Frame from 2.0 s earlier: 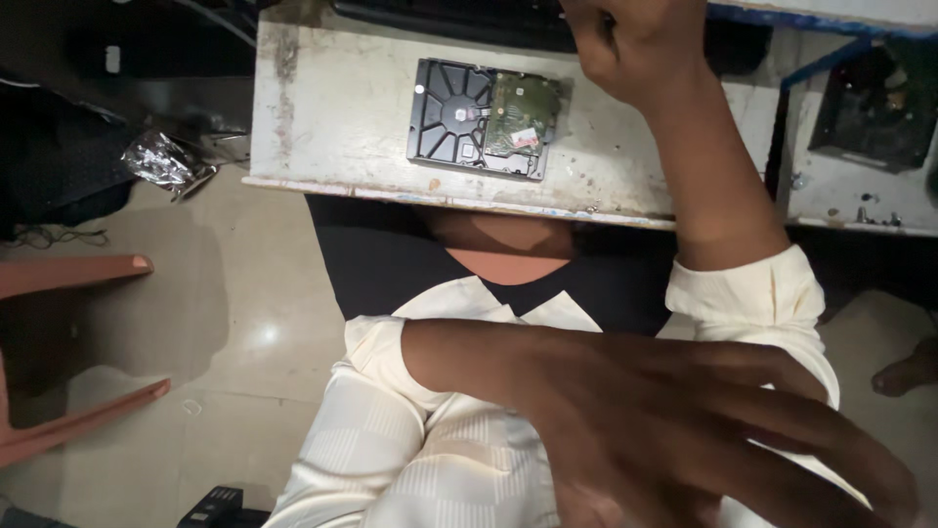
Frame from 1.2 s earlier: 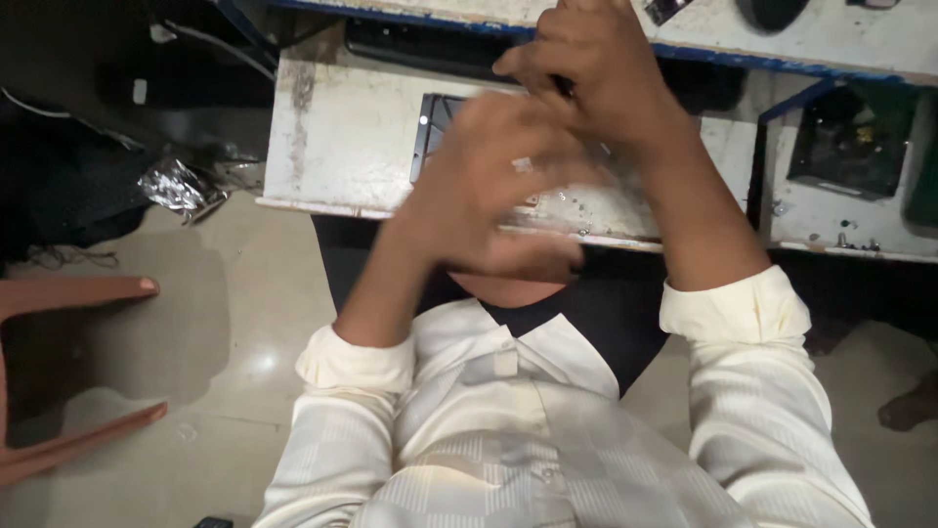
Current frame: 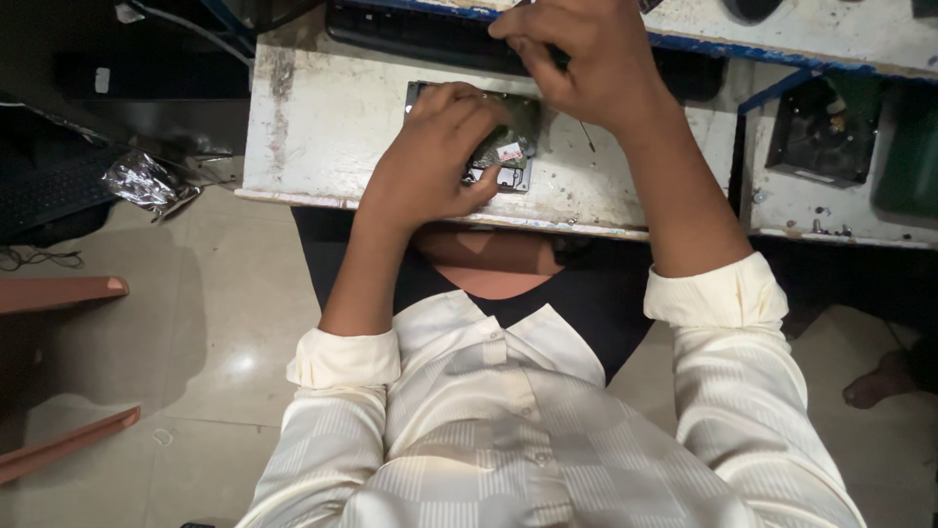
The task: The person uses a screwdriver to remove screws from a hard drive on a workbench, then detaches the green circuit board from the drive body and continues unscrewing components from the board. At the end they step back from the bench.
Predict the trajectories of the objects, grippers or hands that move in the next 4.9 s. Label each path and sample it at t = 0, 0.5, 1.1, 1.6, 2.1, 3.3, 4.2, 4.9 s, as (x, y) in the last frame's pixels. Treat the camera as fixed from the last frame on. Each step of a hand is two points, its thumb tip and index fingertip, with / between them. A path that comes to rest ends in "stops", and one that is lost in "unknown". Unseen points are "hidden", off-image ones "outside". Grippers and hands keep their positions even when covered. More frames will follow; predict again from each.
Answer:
green circuit board: (509, 129) (510, 109) (465, 72) (462, 82) (466, 89) (470, 92) (471, 94) (477, 111)
green and black screwdriver with yellow ring: (585, 132) (585, 125) (592, 118) (571, 119) (571, 139) (577, 143) stops
left hand: (496, 171)/(504, 116) (500, 131)/(493, 109) (416, 67)/(430, 59) (412, 67)/(429, 66) (416, 70)/(438, 70) (407, 75)/(444, 80) (410, 76)/(444, 78) (449, 98)/(455, 78)
right hand: (524, 33)/(510, 34) (529, 15)/(518, 17) (543, 5)/(543, 18) (511, 50)/(527, 46) (510, 93)/(533, 65) (513, 91)/(542, 72) (511, 91)/(542, 72) (507, 99)/(533, 80)

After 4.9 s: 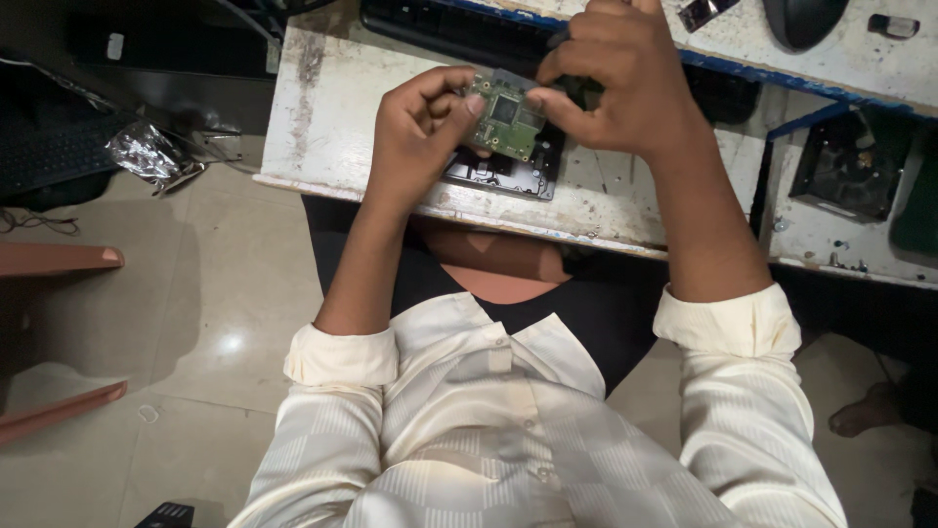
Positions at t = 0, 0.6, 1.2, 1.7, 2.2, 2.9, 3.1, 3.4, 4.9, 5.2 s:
green circuit board: (506, 114) (499, 131) (501, 145) (500, 140) (518, 33) (525, 30) (520, 39) (520, 27) (523, 5) (524, 4)
green and black screwdriver with yellow ring: (598, 161) (611, 33) (564, 46) (585, 28) outside outside outside outside (667, 57) (666, 54)
left hand: (479, 98)/(486, 79) (472, 98)/(484, 81) (484, 111)/(503, 92) (485, 99)/(507, 83) (506, 6)/outside outside outside (562, 76)/outside (517, 81)/outside (517, 83)/outside
right hand: (536, 104)/(563, 88) (645, 5)/outside (594, 17)/(601, 20) (594, 16)/outside outside outside outside outside (627, 64)/(654, 46) (625, 65)/(655, 47)

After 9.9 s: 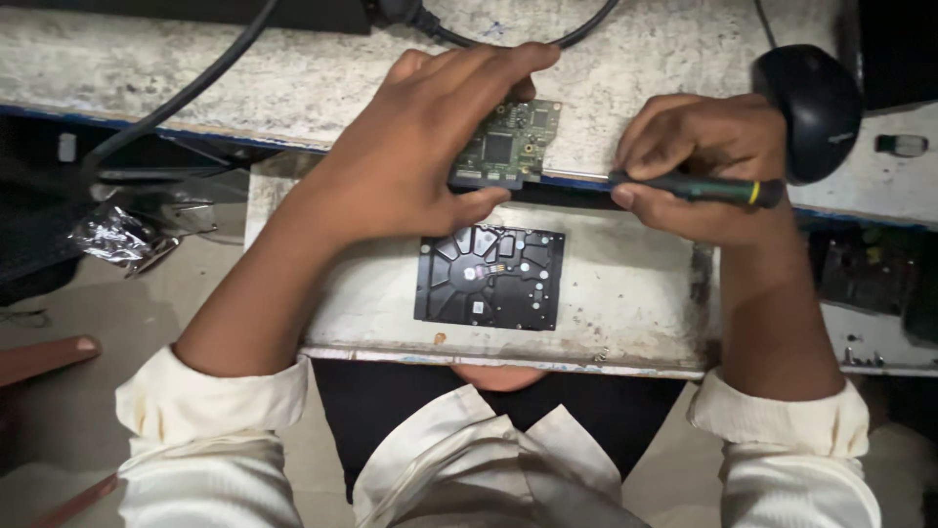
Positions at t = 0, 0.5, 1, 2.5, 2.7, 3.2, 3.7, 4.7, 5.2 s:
right hand: (614, 181)/(658, 177) (618, 182)/(654, 179) (616, 182)/(660, 181) (613, 181)/(650, 178) (614, 183)/(653, 180) (609, 182)/(648, 182) (601, 196)/(594, 172) (607, 180)/(613, 174) (604, 181)/(606, 172)

